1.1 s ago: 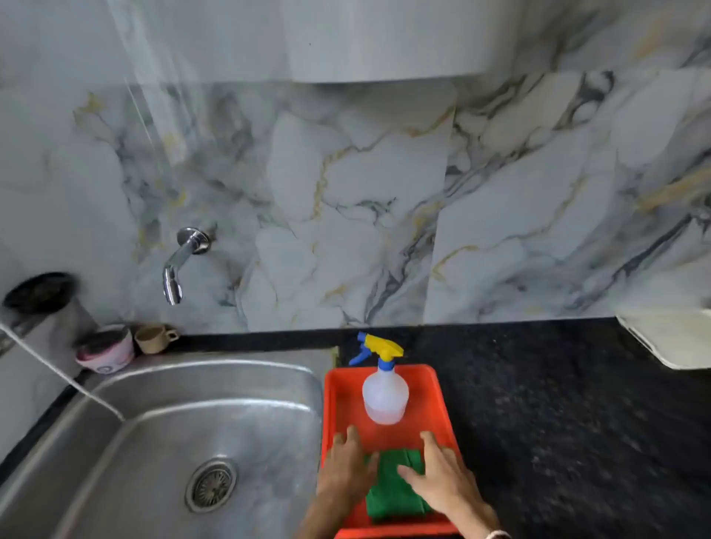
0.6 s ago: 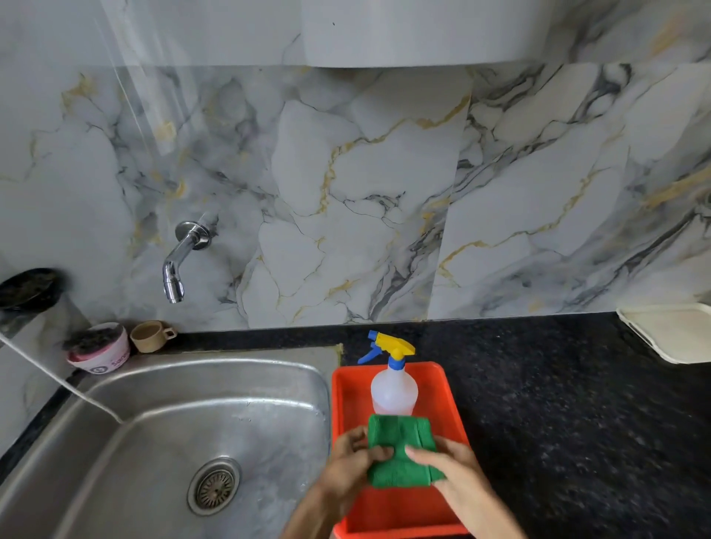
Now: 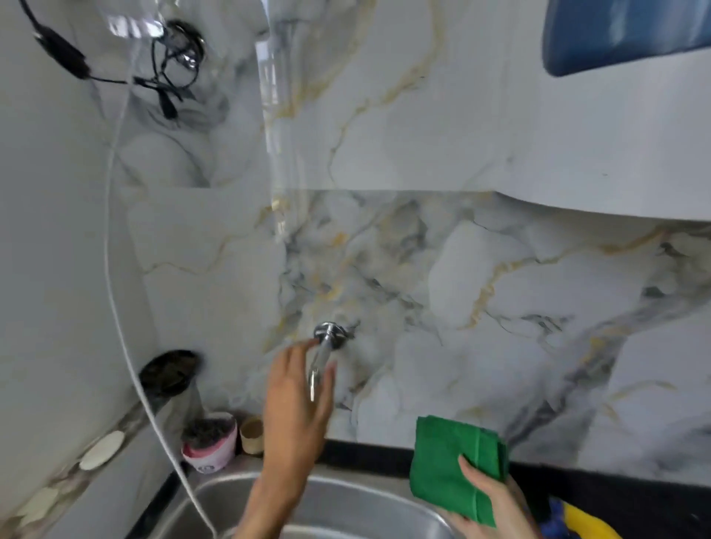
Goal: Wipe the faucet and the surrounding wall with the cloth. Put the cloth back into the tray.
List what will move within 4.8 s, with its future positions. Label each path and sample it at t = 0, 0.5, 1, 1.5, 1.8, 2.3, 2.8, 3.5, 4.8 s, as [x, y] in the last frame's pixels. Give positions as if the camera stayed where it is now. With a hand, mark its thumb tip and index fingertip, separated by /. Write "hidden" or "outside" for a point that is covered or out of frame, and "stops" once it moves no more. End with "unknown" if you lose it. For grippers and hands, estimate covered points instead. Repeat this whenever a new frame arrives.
folded green cloth: [457, 468] [316, 341] [308, 383] [376, 352] [306, 349] [313, 376] [346, 402] [345, 425] outside
left hand: [333, 361]/[320, 341] [297, 282]/[283, 253] [296, 282]/[282, 254] [295, 284]/[281, 255] [295, 284]/[282, 255] [294, 283]/[280, 254] [294, 283]/[281, 252] [294, 284]/[281, 255] [329, 381]/[333, 386]
right hand: [446, 464]/[445, 445] [331, 350]/[300, 331] [313, 388]/[305, 377] [375, 352]/[381, 337] [288, 334]/[301, 339] [298, 395]/[301, 357] [364, 365]/[326, 378] [370, 372]/[332, 392] outside/[414, 523]

